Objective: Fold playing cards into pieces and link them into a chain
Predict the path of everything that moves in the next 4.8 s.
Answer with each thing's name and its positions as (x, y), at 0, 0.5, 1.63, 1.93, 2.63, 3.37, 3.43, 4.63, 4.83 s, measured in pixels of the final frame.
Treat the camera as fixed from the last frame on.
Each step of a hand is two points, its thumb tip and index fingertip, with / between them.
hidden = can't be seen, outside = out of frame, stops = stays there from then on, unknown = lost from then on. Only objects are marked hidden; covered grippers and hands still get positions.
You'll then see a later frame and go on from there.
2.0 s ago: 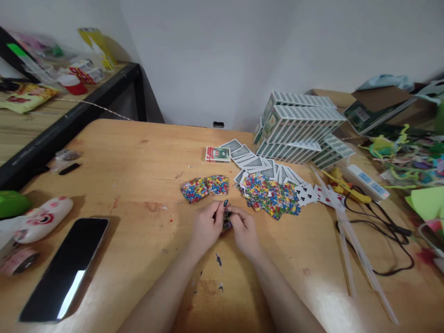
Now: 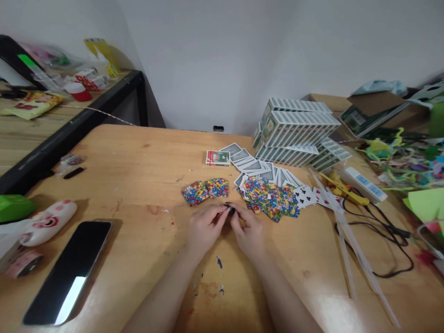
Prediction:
black-pip playing card with colorful back: (230, 210) (231, 207) (229, 201) (230, 199) (232, 206) (228, 208) (228, 208) (221, 209) (222, 209)
right hand: (234, 215)/(227, 205) (237, 212)/(229, 206) (243, 201)/(239, 199) (244, 201)/(241, 197) (238, 205)/(235, 203) (238, 204)/(233, 203) (238, 203)/(233, 203) (235, 213)/(229, 202) (230, 212)/(227, 203)

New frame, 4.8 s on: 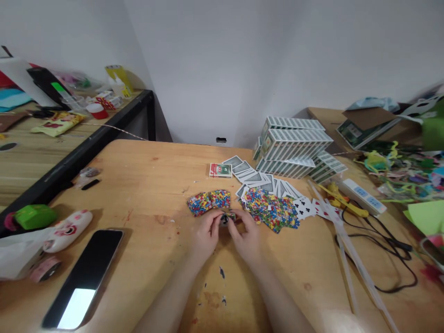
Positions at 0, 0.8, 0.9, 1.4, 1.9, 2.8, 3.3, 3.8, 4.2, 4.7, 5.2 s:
right hand: (232, 222)/(229, 214) (234, 221)/(228, 215) (232, 220)/(228, 214) (234, 217)/(230, 217) (238, 216)/(234, 216) (238, 219)/(231, 219) (236, 215)/(235, 210) (232, 219)/(228, 216) (233, 215)/(229, 216) (235, 214)/(233, 215) (235, 218)/(231, 217)

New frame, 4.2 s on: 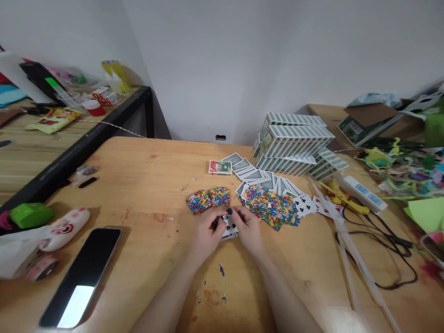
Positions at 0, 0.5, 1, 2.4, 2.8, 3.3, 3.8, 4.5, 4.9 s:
left hand: (221, 219)/(227, 215) (221, 221)/(224, 209) (223, 218)/(226, 215) (224, 221)/(228, 217) (224, 223)/(229, 216) (221, 225)/(229, 215) (220, 222)/(225, 214) (219, 218)/(222, 206) (218, 218)/(224, 210)
right hand: (232, 212)/(228, 213) (234, 211)/(232, 213) (235, 216)/(231, 215) (237, 217)/(231, 214) (239, 216)/(233, 213) (241, 215)/(234, 214) (240, 215)/(234, 213) (232, 215)/(229, 211) (233, 214)/(226, 214)

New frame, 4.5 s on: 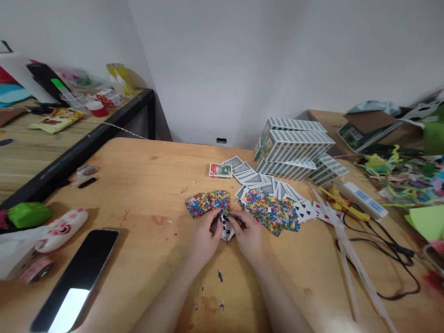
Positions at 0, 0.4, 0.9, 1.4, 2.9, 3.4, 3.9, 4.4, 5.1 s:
left hand: (218, 222)/(222, 210) (218, 222)/(223, 214) (217, 222)/(221, 217) (219, 221)/(228, 218) (222, 228)/(229, 217) (216, 222)/(221, 209) (218, 220)/(218, 209) (215, 219)/(218, 213) (220, 224)/(221, 211)
right hand: (231, 219)/(228, 215) (233, 219)/(226, 218) (229, 220)/(227, 217) (233, 217)/(229, 220) (241, 220)/(234, 216) (237, 220)/(230, 216) (230, 219)/(228, 211) (232, 219)/(227, 225) (233, 215)/(232, 216)

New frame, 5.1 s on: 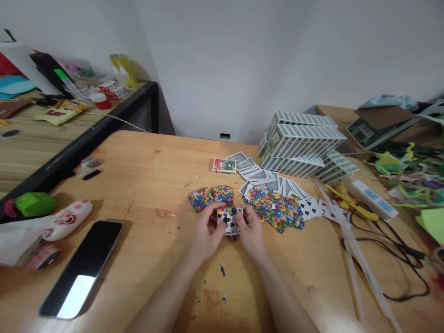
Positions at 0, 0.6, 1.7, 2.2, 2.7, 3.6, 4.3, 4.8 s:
left hand: (223, 219)/(225, 206) (225, 218)/(229, 214) (226, 225)/(233, 214) (225, 218)/(228, 213) (220, 217)/(224, 209) (224, 216)/(224, 210) (223, 216)/(229, 205) (223, 214)/(227, 207)
right hand: (236, 211)/(235, 212) (236, 216)/(234, 212) (247, 215)/(240, 211) (239, 214)/(239, 213) (239, 217)/(234, 211) (237, 217)/(233, 215) (240, 213)/(236, 206) (246, 208)/(239, 211)

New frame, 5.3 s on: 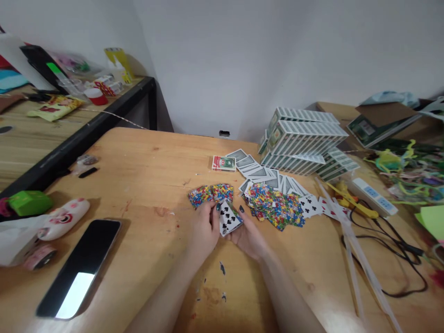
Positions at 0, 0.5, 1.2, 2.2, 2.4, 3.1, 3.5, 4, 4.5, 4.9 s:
black-pip playing card with colorful back: (228, 218) (233, 217) (229, 222) (216, 201) (222, 201) (230, 212) (229, 215) (229, 219) (228, 222) (227, 223)
face playing card with colorful back: hidden hidden hidden (247, 208) (245, 210) (239, 212) (238, 214) (233, 219) (230, 223) (229, 224)
left hand: (215, 210)/(218, 206) (226, 219)/(237, 208) (219, 214)/(228, 205) (208, 208)/(206, 202) (213, 210)/(212, 205) (228, 226)/(228, 227) (223, 228)/(225, 230) (220, 230)/(224, 230) (221, 233)/(223, 235) (220, 234)/(231, 226)
right hand: (237, 210)/(220, 212) (238, 212)/(223, 209) (235, 220)/(226, 217) (256, 204)/(248, 202) (256, 205)/(247, 203) (243, 211)/(242, 200) (241, 212)/(239, 201) (233, 216)/(230, 205) (231, 222)/(226, 215) (228, 224)/(227, 217)

